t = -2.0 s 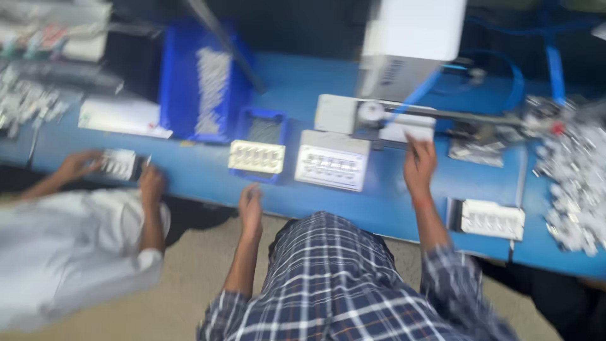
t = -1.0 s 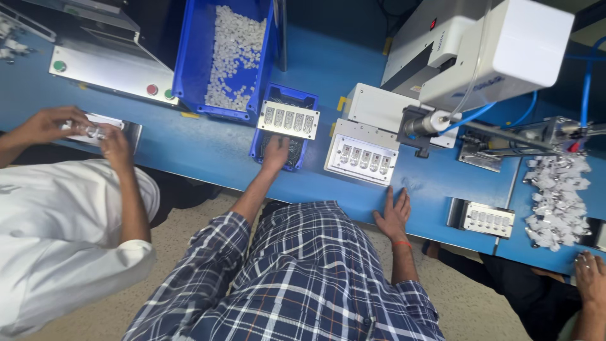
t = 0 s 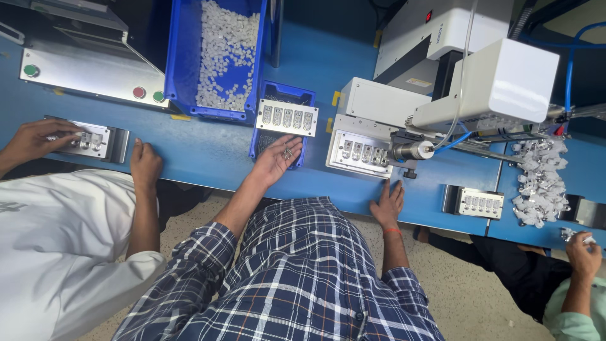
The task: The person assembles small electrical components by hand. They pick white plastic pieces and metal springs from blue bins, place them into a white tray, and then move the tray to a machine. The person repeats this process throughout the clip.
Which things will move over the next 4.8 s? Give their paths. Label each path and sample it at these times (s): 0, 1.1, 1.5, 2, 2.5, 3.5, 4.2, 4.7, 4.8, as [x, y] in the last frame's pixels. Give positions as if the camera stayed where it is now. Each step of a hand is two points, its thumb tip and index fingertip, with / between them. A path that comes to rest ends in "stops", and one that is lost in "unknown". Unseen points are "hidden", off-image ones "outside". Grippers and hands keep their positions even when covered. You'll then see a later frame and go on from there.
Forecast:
bunch of small metal springs: [286, 152] [368, 196] hidden hidden hidden hidden hidden hidden hidden
left hand: [286, 142]/[293, 134] [371, 196]/[378, 188] [321, 171]/[319, 182] [316, 162]/[315, 171] [314, 163]/[311, 174] [310, 160]/[313, 166] [309, 160]/[312, 166] [316, 163]/[312, 174] [316, 163]/[313, 174]
right hand: [367, 198]/[389, 171] [371, 200]/[366, 194] [404, 191]/[410, 199] [402, 189]/[406, 194] [399, 186]/[403, 189] [392, 182]/[396, 184] [392, 180]/[395, 182] [396, 187]/[399, 189] [397, 187]/[401, 190]

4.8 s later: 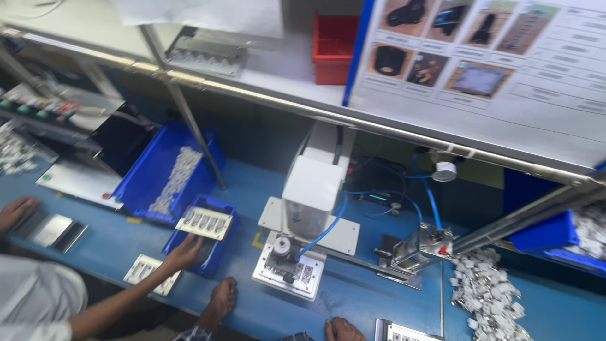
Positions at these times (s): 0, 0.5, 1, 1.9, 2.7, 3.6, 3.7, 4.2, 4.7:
bunch of small metal springs: hidden hidden hidden [302, 313] [264, 307] [257, 291] [257, 289] [251, 269] [261, 269]
left hand: [238, 276]/[230, 286] [237, 277]/[232, 287] [238, 286]/[244, 292] [297, 317]/[309, 312] [265, 313]/[279, 297] [250, 295]/[266, 266] [248, 294]/[264, 264] [249, 272]/[256, 253] [262, 275]/[267, 266]
right hand: [328, 319]/[333, 324] [326, 315]/[333, 325] [327, 317]/[335, 326] [312, 312]/[312, 305] [288, 295]/[292, 287] [260, 296]/[262, 290] [261, 294]/[263, 289] [260, 275]/[261, 273] [268, 271]/[268, 270]

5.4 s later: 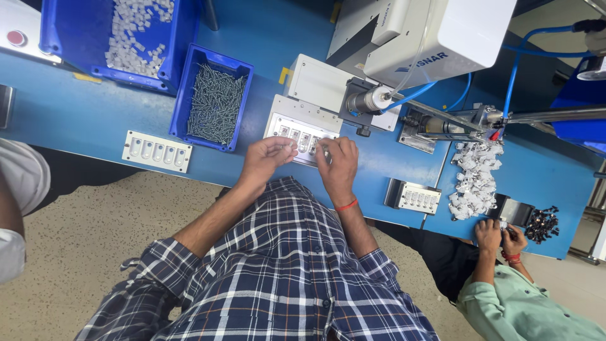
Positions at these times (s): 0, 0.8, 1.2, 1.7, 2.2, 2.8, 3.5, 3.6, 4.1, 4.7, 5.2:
bunch of small metal springs: [289, 149] [299, 156] [286, 147] [295, 151] [296, 153] [300, 154] [302, 148] [299, 143] [265, 141] [275, 144] [276, 144]
left hand: [289, 148]/[295, 144] [303, 157]/[308, 152] [289, 151]/[299, 140] [293, 157]/[295, 145] [295, 154]/[295, 147] [299, 155]/[296, 148] [301, 150]/[302, 145] [297, 146]/[301, 141] [271, 143]/[271, 135] [279, 146]/[280, 142] [281, 147]/[281, 141]
right hand: [317, 147]/[321, 143] [310, 159]/[311, 149] [312, 144]/[313, 139] [304, 147]/[307, 141] [299, 155]/[300, 150] [305, 153]/[305, 148] [312, 150]/[310, 146] [314, 147]/[314, 144] [301, 141]/[304, 137] stops

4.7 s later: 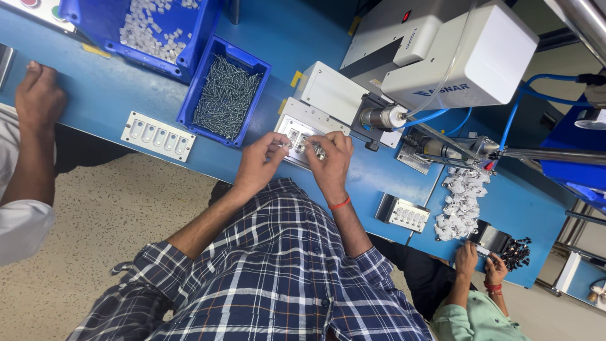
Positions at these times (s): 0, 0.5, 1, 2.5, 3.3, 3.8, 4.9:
white five-slot tray: [307, 143] [307, 143] [307, 143] [307, 143] [287, 128] [205, 105] [238, 113]
white five-slot tray: [158, 136] [158, 136] [158, 136] [158, 136] [158, 136] [158, 136] [355, 175]
bunch of small metal springs: [283, 146] [284, 145] [285, 145] [265, 138] [202, 169] [150, 191] [217, 162]
left hand: [287, 148]/[287, 144] [289, 150]/[289, 144] [290, 150]/[291, 143] [270, 137]/[273, 131] [208, 165]/[210, 155] [158, 184]/[157, 174] [223, 162]/[226, 153]
right hand: [306, 146]/[310, 141] [308, 145]/[312, 141] [304, 143]/[308, 141] [295, 139]/[298, 135] [282, 156]/[294, 117] [209, 131]/[214, 101] [362, 181]/[365, 178]

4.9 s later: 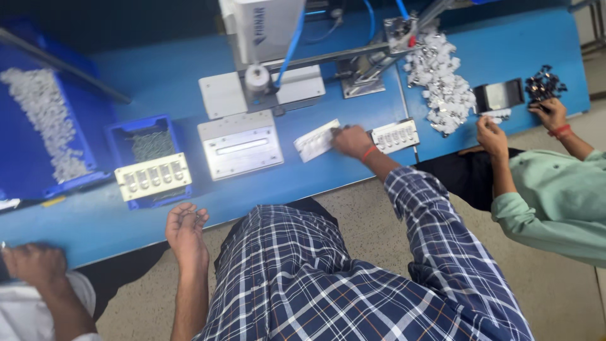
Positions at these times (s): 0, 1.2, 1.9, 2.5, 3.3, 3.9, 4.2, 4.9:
white five-slot tray: [395, 136] [270, 154] [245, 151] stops
white five-slot tray: [318, 140] [382, 106] stops
bunch of small metal springs: [187, 217] hidden hidden [210, 227] [180, 201] [157, 182] [165, 183] [178, 192]
left hand: [192, 213]/[189, 205] [232, 205]/[217, 172] [239, 207]/[229, 167] [216, 225]/[203, 210] [163, 170]/[157, 163] [165, 165]/[162, 165] [154, 168]/[161, 163] [160, 181]/[172, 176]
right hand: [328, 140]/[331, 136] [289, 170]/[275, 136] [265, 151]/[263, 119] [282, 12]/outside [304, 180]/[299, 165] [298, 177]/[299, 165] stops

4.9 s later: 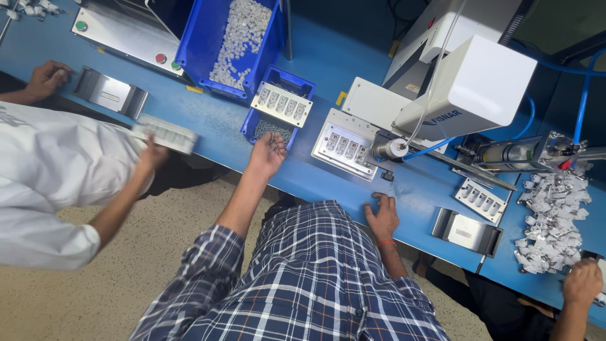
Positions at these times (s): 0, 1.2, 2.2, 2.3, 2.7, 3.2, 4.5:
white five-slot tray: [166, 134] [252, 158] [466, 198] [477, 201] [495, 202] stops
bunch of small metal springs: [276, 144] hidden [297, 193] [302, 193] [333, 192] [352, 184] [361, 190]
left hand: [271, 127]/[281, 129] [260, 190]/[267, 190] [304, 180]/[311, 181] [306, 183]/[313, 182] [341, 190]/[343, 194] [360, 180]/[367, 191] [366, 197]/[371, 192]
right hand: [365, 202]/[374, 194] [270, 181]/[259, 162] [484, 205]/[487, 206] [495, 211]/[498, 210] [378, 208]/[382, 199] [398, 183]/[402, 178] [398, 180]/[400, 176]

